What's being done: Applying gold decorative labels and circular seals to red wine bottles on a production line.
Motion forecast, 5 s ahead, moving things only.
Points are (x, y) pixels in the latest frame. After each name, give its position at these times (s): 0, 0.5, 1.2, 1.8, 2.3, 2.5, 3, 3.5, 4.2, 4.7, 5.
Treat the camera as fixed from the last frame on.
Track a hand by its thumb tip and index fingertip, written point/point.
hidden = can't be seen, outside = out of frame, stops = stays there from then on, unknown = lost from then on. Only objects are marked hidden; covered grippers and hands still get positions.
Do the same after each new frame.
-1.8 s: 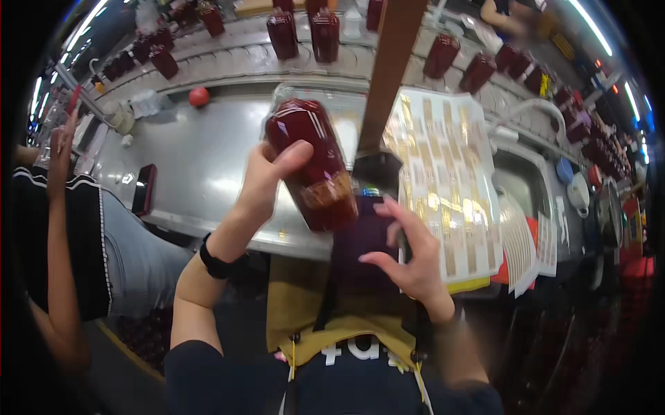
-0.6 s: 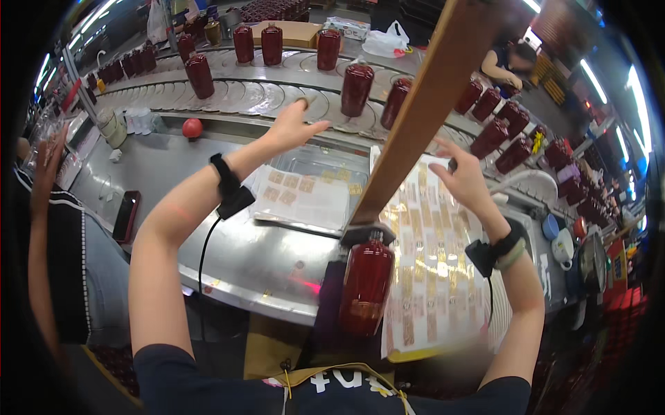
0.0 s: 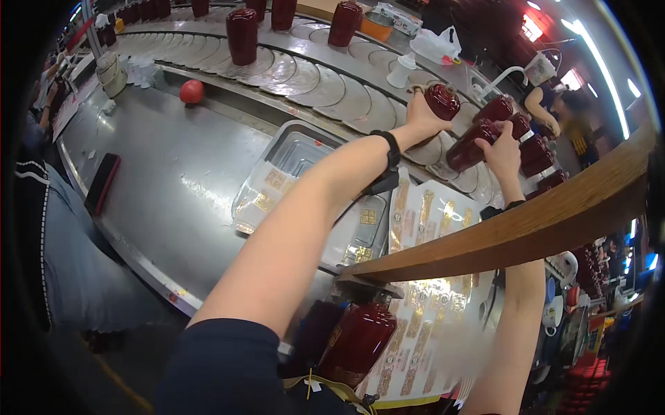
glossy red bottle: (439, 104) (247, 128) (157, 235) (161, 236) (162, 233) (163, 232) (170, 226) (173, 239) stops
glossy red bottle: (472, 145) (403, 121) (194, 179) (202, 177) stops
glossy red bottle: (242, 36) (242, 36) (242, 36) (350, 71) (312, 81) (252, 114) (245, 126) stops
thin gold label strip: hidden hidden hidden hidden hidden hidden hidden hidden hidden (490, 329) (472, 353)
left hand: (452, 126)/(426, 96) (288, 148)/(267, 98) (187, 252)/(154, 211) (192, 260)/(159, 217) (195, 258)/(163, 217) (196, 256)/(161, 215) (191, 245)/(161, 206) (209, 298)/(156, 265) (331, 369)/(331, 342) (330, 369)/(332, 343) (330, 366)/(326, 338)
right hand: (480, 140)/(498, 125) (414, 132)/(430, 103) (193, 167)/(195, 126) (355, 71)/(369, 41) (329, 96)/(340, 63) (273, 126)/(275, 84) (354, 117)/(358, 97) (468, 338)/(476, 329) (495, 326)/(497, 327) (502, 317)/(502, 319) (474, 355)/(473, 354)

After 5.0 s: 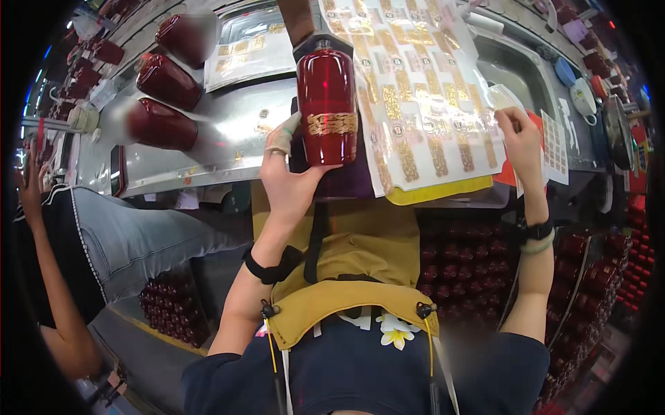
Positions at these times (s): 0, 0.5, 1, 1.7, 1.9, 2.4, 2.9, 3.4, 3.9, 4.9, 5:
thin gold label strip: (497, 116) (337, 165) (334, 158) (333, 157) (332, 159) (338, 160) (346, 159) stops
small dark scraper card: hidden (397, 173) (385, 165) (384, 165) (383, 166) (389, 166) (398, 164) (396, 163) (398, 162) (407, 164) (403, 167)
left hand: (331, 157)/(300, 117) (317, 170)/(296, 121) (319, 155)/(296, 123) (316, 154)/(296, 123) (306, 162)/(292, 133) (316, 164)/(319, 158) (320, 165)/(326, 160) (314, 161)/(308, 152) (311, 163)/(315, 154) stops
right hand: (499, 117)/(500, 120) (360, 168)/(365, 167) (348, 157)/(356, 161) (347, 155)/(357, 159) (347, 157)/(358, 162) (352, 161)/(361, 160) (363, 158)/(369, 157) (363, 159)/(368, 158) (362, 157)/(369, 158) (372, 158)/(377, 158) (370, 157)/(377, 158)

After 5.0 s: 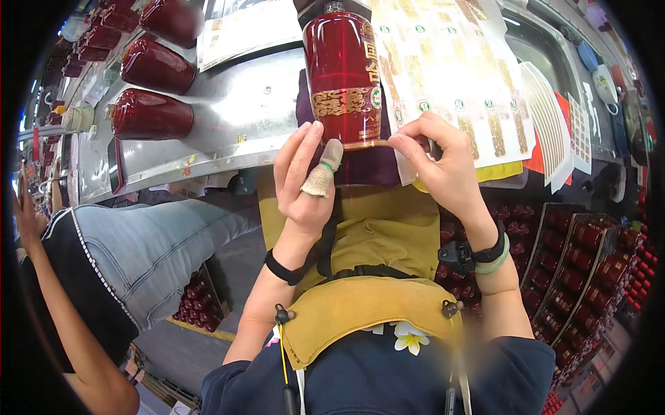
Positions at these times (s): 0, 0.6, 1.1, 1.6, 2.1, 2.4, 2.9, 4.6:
left hand: (331, 148)/(331, 137) (332, 147)/(330, 137) (336, 149)/(320, 115) (336, 141)/(310, 100) (333, 138)/(310, 98) (326, 139)/(308, 102) (331, 139)/(310, 101) (326, 146)/(326, 135)
right hand: (394, 141)/(401, 141) (381, 142)/(388, 140) (397, 141)/(397, 140) (397, 148)/(405, 151) (398, 145)/(408, 151) (399, 145)/(408, 151) (397, 143)/(406, 149) (392, 138)/(401, 137)

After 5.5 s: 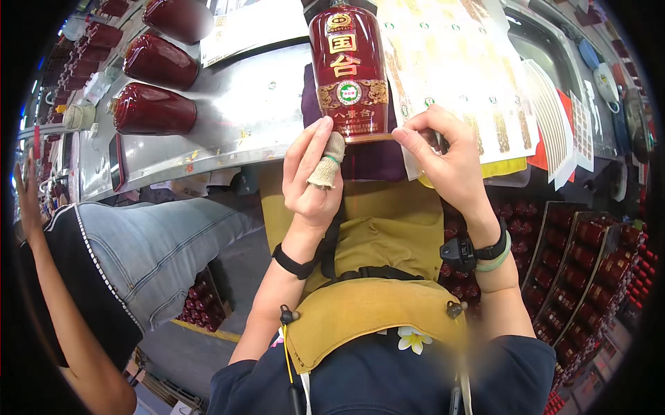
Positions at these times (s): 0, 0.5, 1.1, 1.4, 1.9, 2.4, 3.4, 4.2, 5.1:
thin gold label strip: (370, 137) (370, 138) (377, 137) (357, 137) (372, 134) (366, 136) (357, 139) (348, 139) (363, 137)
small dark scraper card: (439, 142) (434, 143) (434, 141) (425, 140) (428, 139) (428, 139) (420, 141) (405, 137) (415, 136)
left hand: (334, 141)/(332, 129) (344, 138)/(344, 124) (345, 139)/(350, 130) (330, 138)/(327, 126) (347, 139)/(348, 129) (334, 141)/(337, 127) (331, 141)/(330, 128) (332, 139)/(326, 120) (338, 149)/(335, 125)
right hand: (396, 135)/(405, 136) (393, 135)/(402, 136) (391, 135)/(401, 135) (383, 135)/(393, 136) (385, 132)/(394, 134) (385, 132)/(395, 134) (377, 134)/(390, 136) (371, 126)/(385, 126) (374, 127)/(383, 124)

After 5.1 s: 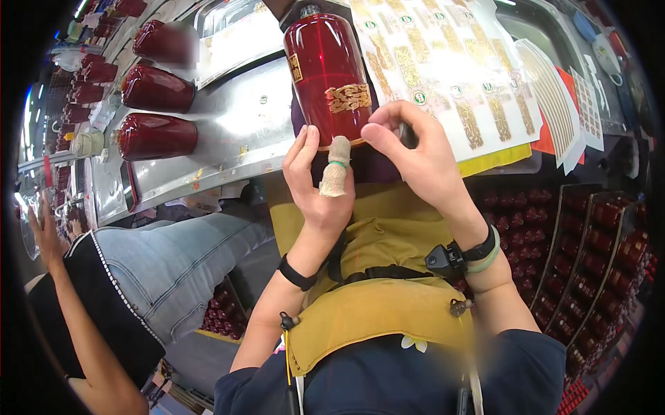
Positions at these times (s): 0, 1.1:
thin gold label strip: (355, 142) (338, 143)
small dark scraper card: (406, 136) (374, 163)
left hand: (334, 156)/(326, 133) (327, 147)/(308, 118)
right hand: (362, 132)/(374, 127) (377, 137)/(380, 132)

